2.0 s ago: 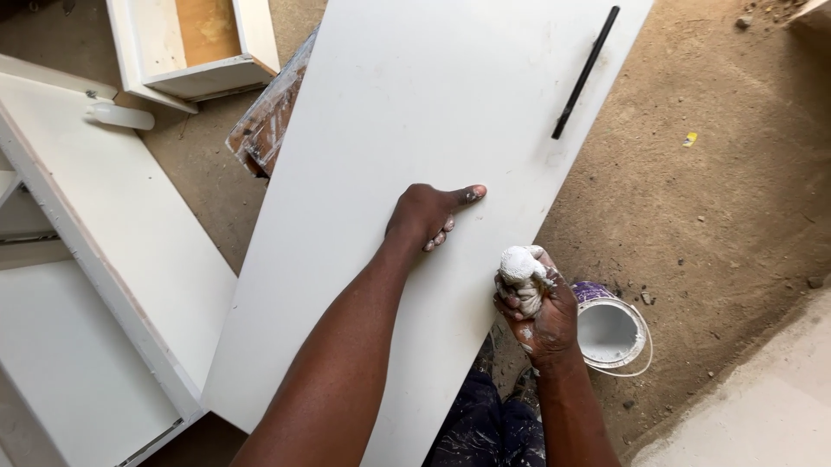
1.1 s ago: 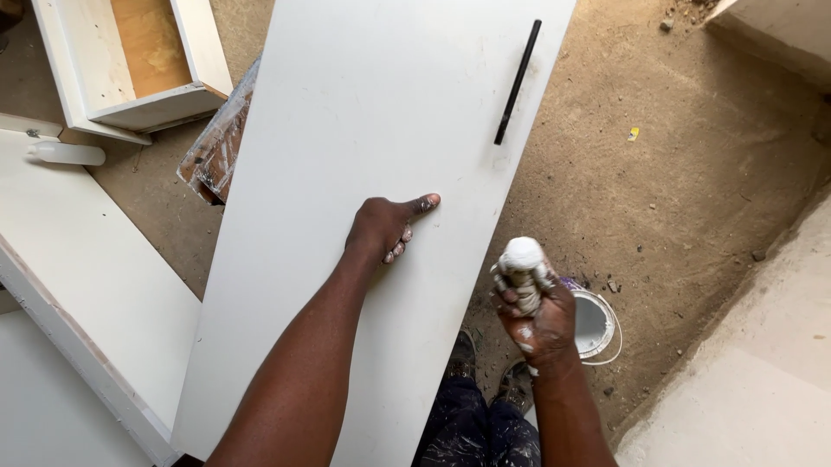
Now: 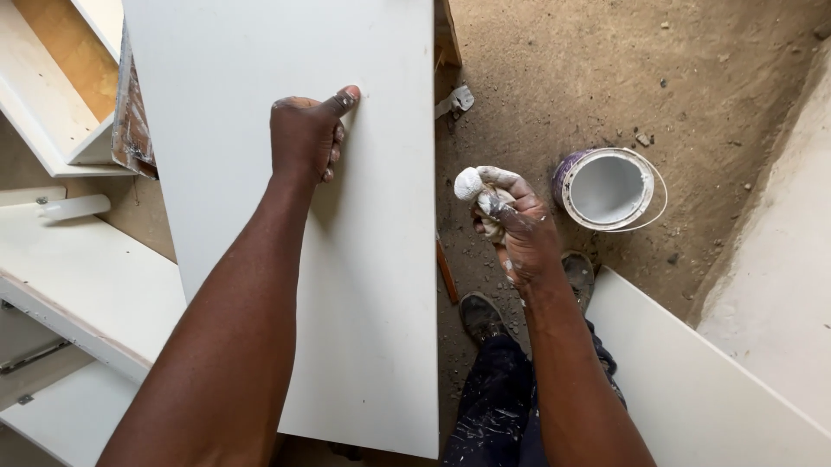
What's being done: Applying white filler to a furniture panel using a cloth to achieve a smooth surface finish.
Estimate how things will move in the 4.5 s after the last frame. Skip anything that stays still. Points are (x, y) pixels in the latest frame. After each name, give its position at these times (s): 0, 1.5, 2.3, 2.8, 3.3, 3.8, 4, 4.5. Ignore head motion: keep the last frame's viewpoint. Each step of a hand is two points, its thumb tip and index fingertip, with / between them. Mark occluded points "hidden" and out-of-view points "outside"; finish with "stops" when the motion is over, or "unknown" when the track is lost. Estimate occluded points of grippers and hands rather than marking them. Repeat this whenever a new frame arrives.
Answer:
wadded cloth coated in white filler: (478, 193) (455, 242) outside outside (450, 226) (446, 295) (446, 223) (441, 370)
left hand: (355, 87)/(342, 136) (374, 71)/(351, 137) (372, 69)/(344, 125) (372, 61)/(372, 105) (368, 69)/(355, 128) (396, 156)/(357, 174) (394, 159)/(362, 173) (389, 170)/(362, 172)
right hand: (481, 191)/(481, 174) (447, 241)/(460, 241) outside outside (446, 226)/(454, 223) (438, 300)/(446, 289) (443, 219)/(448, 219) (435, 368)/(440, 366)

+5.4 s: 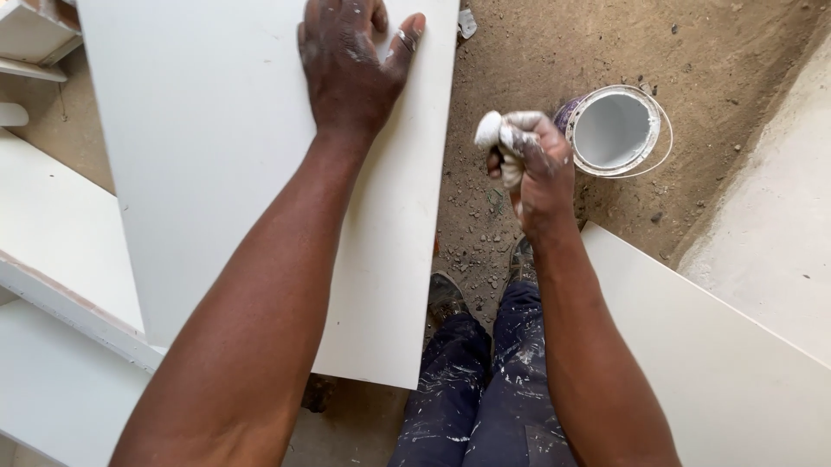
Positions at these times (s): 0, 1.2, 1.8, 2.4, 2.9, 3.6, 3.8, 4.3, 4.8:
wadded cloth coated in white filler: (497, 137) (295, 356) (340, 313) (626, 175) (662, 142) (583, 197) (565, 237) (542, 224) (548, 211)
purple can with white handle: (609, 131) (609, 131) (609, 131) (609, 131) (607, 131) (564, 186) (547, 218) stops
left hand: (413, 18)/(376, 36) (263, 353)/(280, 356) (204, 323)/(153, 355) (548, 252)/(527, 230) (581, 238)/(561, 227) (483, 328)/(478, 321) (487, 328)/(487, 322) (514, 294)/(511, 285) (519, 295)/(516, 288)
right hand: (512, 128)/(508, 126) (293, 357)/(302, 339) (342, 314)/(353, 301) (619, 175)/(627, 174) (657, 139)/(663, 141) (578, 203)/(588, 204) (559, 240)/(565, 241) (538, 227)/(541, 224) (548, 216)/(544, 221)

